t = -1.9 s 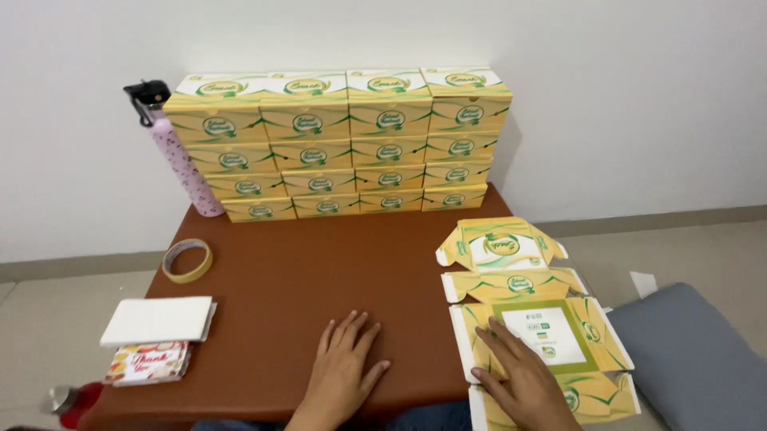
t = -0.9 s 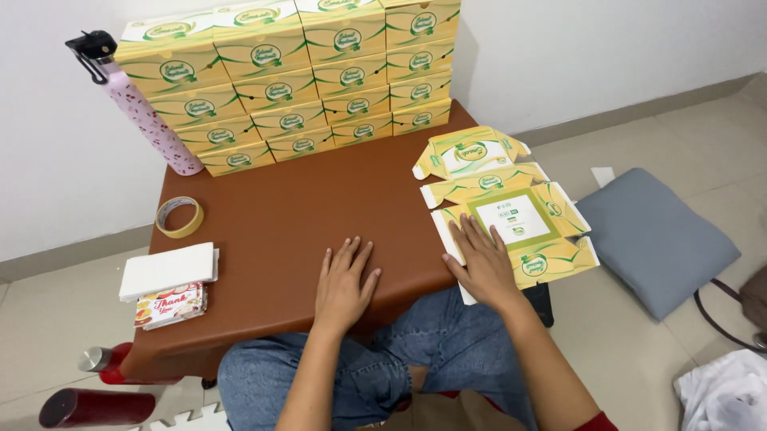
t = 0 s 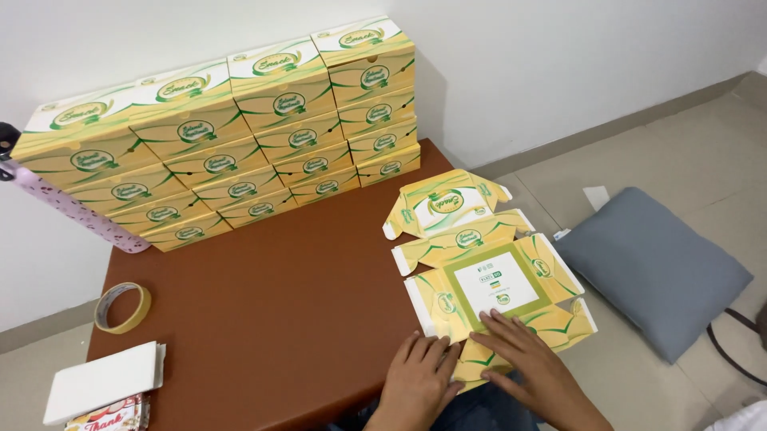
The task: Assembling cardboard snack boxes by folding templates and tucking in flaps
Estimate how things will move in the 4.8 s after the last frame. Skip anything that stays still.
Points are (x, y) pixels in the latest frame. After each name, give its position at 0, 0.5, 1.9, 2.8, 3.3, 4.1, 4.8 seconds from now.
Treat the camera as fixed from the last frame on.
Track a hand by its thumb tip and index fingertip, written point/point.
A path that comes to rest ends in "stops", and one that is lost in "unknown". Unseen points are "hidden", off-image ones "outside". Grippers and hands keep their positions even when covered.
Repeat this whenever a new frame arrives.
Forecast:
yellow and green cardboard snack box template: (485, 268) (485, 268) (488, 271) (484, 272) (485, 275) (477, 256) (475, 238)
left hand: (461, 385)/(457, 344) (464, 396)/(459, 349) (448, 359)/(454, 345) (450, 359)/(460, 348) (452, 360)/(464, 352) (410, 374)/(410, 353) (449, 369)/(459, 335)
right hand: (480, 376)/(472, 337) (482, 385)/(469, 335) (529, 359)/(514, 349) (571, 339)/(561, 329) (544, 351)/(529, 328) (580, 319)/(564, 293) (554, 297)/(538, 280)

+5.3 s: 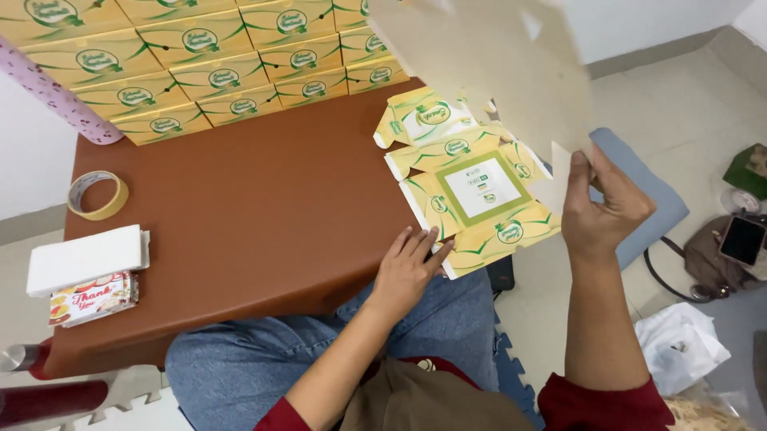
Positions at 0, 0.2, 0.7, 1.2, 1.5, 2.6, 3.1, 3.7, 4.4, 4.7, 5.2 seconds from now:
yellow and green cardboard snack box template: (497, 72) (477, 74) (283, 247) (271, 247) (287, 214) (300, 209) (302, 217) (304, 233) (300, 236) (298, 237) (294, 230)
left hand: (442, 269)/(449, 238) (426, 290)/(437, 255) (314, 376)/(284, 338) (267, 363)/(275, 344) (244, 295)/(227, 315) (248, 273)/(235, 243) (284, 320)/(250, 266) (236, 273)/(223, 274) (239, 267)/(223, 261) (246, 271)/(221, 260) (265, 286)/(201, 251)
right hand: (586, 158)/(593, 138) (524, 175)/(535, 165) (338, 317)/(339, 304) (359, 314)/(357, 283) (359, 260)/(353, 243) (274, 311)/(273, 256) (374, 288)/(343, 254) (371, 238)/(389, 193) (261, 258)/(265, 225) (242, 270)/(233, 237) (345, 228)/(351, 195)

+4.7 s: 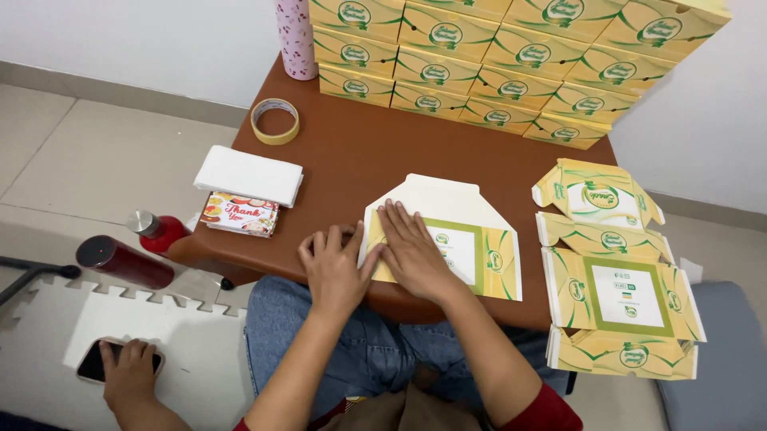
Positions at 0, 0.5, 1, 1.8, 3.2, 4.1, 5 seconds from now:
yellow and green cardboard snack box template: (441, 242) (438, 233) (425, 247) (425, 245) (491, 274) (423, 257) (426, 254)
left hand: (381, 248)/(363, 226) (392, 270)/(356, 211) (404, 237)/(383, 204) (419, 242)/(415, 210) (447, 280)/(435, 271) (386, 282)/(383, 240) (413, 295)/(385, 241)
right hand: (380, 245)/(381, 211) (482, 254)/(497, 225) (425, 304)/(458, 278) (457, 219)/(470, 198) (543, 292)/(575, 258) (434, 212)/(450, 179) (427, 320)/(449, 269)

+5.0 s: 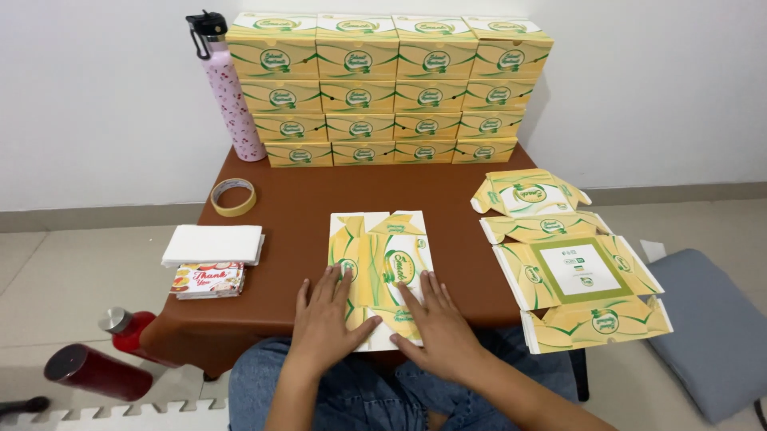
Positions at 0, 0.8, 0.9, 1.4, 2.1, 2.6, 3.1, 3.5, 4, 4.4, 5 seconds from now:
yellow and green cardboard snack box template: (381, 278) (398, 259) (395, 258) (387, 243) (387, 245) (382, 240) (378, 238) (380, 238) (380, 239) (382, 237) (374, 237)
left hand: (379, 319)/(345, 277) (347, 325)/(354, 321) (356, 339)/(365, 323) (432, 349)/(426, 308) (431, 344)/(423, 315) (385, 322)/(381, 281) (330, 327)/(335, 288) (360, 325)/(364, 311) (364, 308)/(365, 297) (367, 302)/(358, 292) (363, 299)/(338, 291)
right hand: (394, 336)/(403, 286) (485, 236)/(498, 214) (477, 228)/(490, 201) (429, 200)/(444, 165) (463, 313)/(473, 282) (408, 350)/(409, 309) (400, 310)/(405, 279) (400, 310)/(414, 273) (420, 307)/(413, 276) (419, 300)/(437, 276) (419, 304)/(415, 280)

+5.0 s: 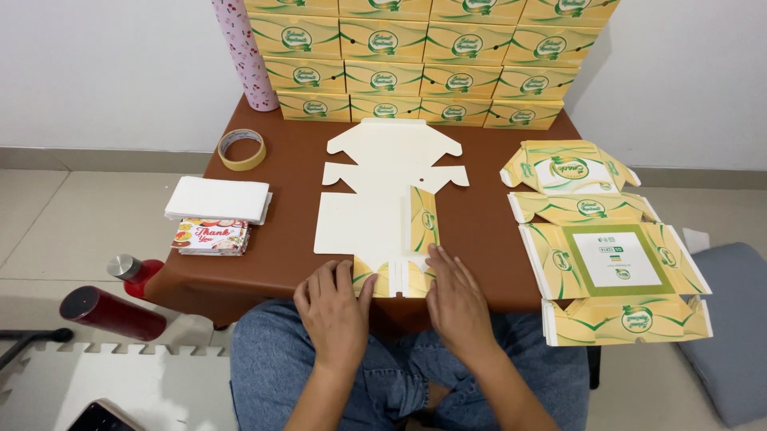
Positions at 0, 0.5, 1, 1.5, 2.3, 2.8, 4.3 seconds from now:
left hand: (373, 275)/(346, 265) (374, 275)/(337, 257) (375, 274)/(318, 232) (383, 259)/(378, 224) (395, 215)/(382, 189) (392, 215)/(382, 192) (379, 195)/(369, 177)
right hand: (433, 285)/(431, 259) (430, 235)/(427, 204) (429, 236)/(419, 216) (430, 235)/(418, 216) (415, 208)/(441, 190) (412, 207)/(456, 155) (420, 194)/(409, 171)

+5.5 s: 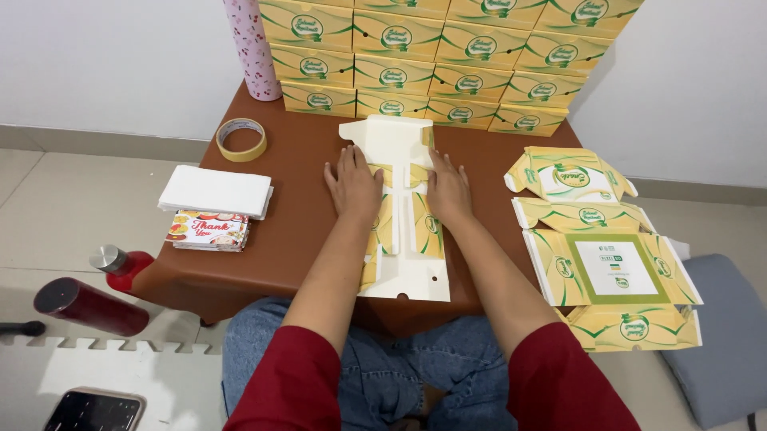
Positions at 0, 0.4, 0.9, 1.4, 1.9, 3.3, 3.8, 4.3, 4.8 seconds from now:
yellow and green cardboard snack box template: (401, 206) (399, 207) (396, 208) (402, 218) (408, 214) (422, 227) (408, 224) (421, 225) (435, 227)
left hand: (379, 173)/(357, 150) (376, 172)/(369, 153) (383, 153)/(381, 136) (380, 155)/(379, 144) (353, 181)/(342, 161) (438, 272)/(444, 272) (429, 272)/(446, 274) (439, 280)/(451, 292) (358, 251)/(379, 228)
right hand: (433, 175)/(432, 152) (431, 161)/(423, 143) (430, 152)/(424, 135) (460, 140)/(451, 139) (506, 260)/(495, 242) (502, 298)/(504, 286) (478, 293)/(474, 285) (528, 259)/(507, 247) (454, 316)/(451, 311)

